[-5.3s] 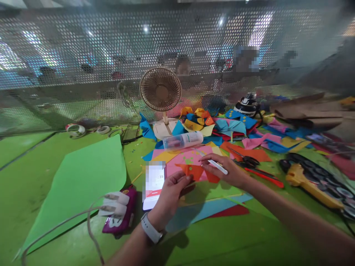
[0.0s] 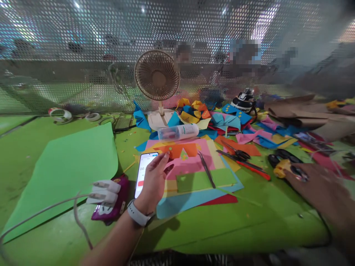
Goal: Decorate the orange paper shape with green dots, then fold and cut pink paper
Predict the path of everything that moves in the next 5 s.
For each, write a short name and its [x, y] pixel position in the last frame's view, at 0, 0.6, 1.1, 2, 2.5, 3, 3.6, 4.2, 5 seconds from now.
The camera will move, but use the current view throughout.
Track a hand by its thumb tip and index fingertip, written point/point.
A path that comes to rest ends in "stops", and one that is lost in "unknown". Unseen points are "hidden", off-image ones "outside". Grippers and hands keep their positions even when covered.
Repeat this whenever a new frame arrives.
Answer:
orange paper shape: [179, 151] [177, 150] [174, 149] [176, 151] [176, 151] [176, 152] [176, 151] [174, 152] [189, 162]
metal tweezers: [207, 170] [212, 162] [215, 151] [201, 166] [200, 167] [200, 170] [200, 170] [203, 170] [213, 163]
small green paper dot: hidden hidden hidden hidden hidden hidden hidden [181, 171] [186, 163]
left hand: [170, 155]/[168, 154] [166, 155]/[164, 154] [164, 154]/[161, 153] [165, 155]/[164, 154] [166, 155]/[165, 154] [167, 154]/[165, 155] [166, 154]/[165, 154] [167, 155]/[166, 155] [183, 163]/[184, 163]
right hand: [283, 173]/[287, 168] [209, 161]/[211, 159] [219, 157]/[210, 154] [197, 167]/[196, 167] [195, 169]/[196, 169] [194, 172]/[196, 168] [193, 172]/[196, 169] [198, 171]/[201, 169] [206, 168]/[210, 164]

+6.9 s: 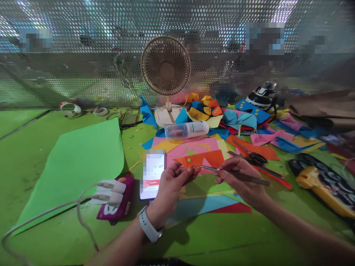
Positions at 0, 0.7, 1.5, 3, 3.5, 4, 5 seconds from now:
orange paper shape: [200, 160] [200, 161] [200, 161] [201, 163] [201, 163] [202, 165] [204, 170]
left hand: [195, 168]/[185, 171] [194, 169]/[183, 171] [194, 169]/[184, 169] [196, 171]/[186, 166] [199, 173]/[187, 167] [195, 169]/[190, 170] [197, 171]/[195, 171]
right hand: [219, 173]/[223, 169] [218, 172]/[222, 169] [219, 171]/[222, 165] [220, 169]/[222, 164] [221, 169]/[223, 164] [221, 168]/[223, 161] [221, 169]/[222, 164]

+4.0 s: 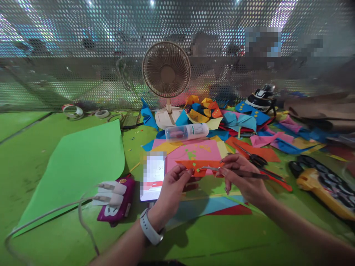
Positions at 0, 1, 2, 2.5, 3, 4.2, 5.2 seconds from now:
orange paper shape: [202, 167] [204, 172] [207, 176] [207, 180] [208, 177] [183, 150] [186, 151]
metal tweezers: [236, 172] [235, 173] [230, 175] [225, 176] [228, 172] [232, 163] [218, 175]
small green paper dot: [198, 170] [198, 172] [200, 174] [200, 175] [200, 175] [175, 154] [177, 155]
left hand: [195, 171]/[191, 172] [197, 173]/[195, 173] [202, 177]/[200, 176] [201, 176]/[196, 174] [190, 165]/[194, 171] [168, 155]/[167, 155] [171, 156]/[170, 157]
right hand: [221, 169]/[222, 162] [220, 170]/[222, 165] [213, 173]/[208, 169] [210, 176]/[207, 174] [211, 173]/[211, 171] [223, 160]/[216, 153] unknown

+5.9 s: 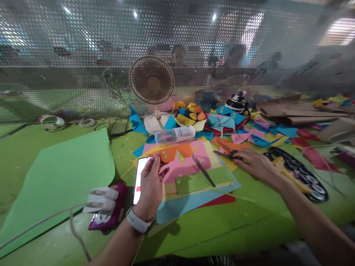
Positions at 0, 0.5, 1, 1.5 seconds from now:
right hand: [236, 159]/[232, 158] [216, 168]/[206, 163] [254, 164]/[247, 160] [249, 162]/[244, 160]

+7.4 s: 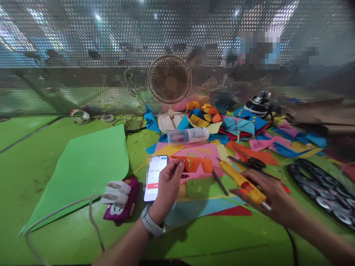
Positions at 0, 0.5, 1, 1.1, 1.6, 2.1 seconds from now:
orange paper shape: [194, 165] [191, 158] [190, 157] [189, 157] [186, 153] [235, 201]
metal tweezers: [219, 182] [219, 182] [219, 182] [219, 182] [222, 170] [201, 177]
yellow glue gun: [244, 185] [307, 185] [321, 195] [325, 198] stops
small green paper dot: [189, 165] [181, 159] [181, 159] [180, 158] [178, 155] [219, 196]
left hand: [186, 163]/[187, 165] [176, 158]/[175, 158] [175, 157]/[174, 157] [174, 157]/[173, 157] [170, 155]/[170, 155] [210, 189]/[215, 190]
right hand: [238, 192]/[238, 182] [304, 192]/[305, 184] [272, 180]/[274, 177] [234, 179]/[239, 178] [218, 167]/[219, 162] [210, 197]/[207, 175]

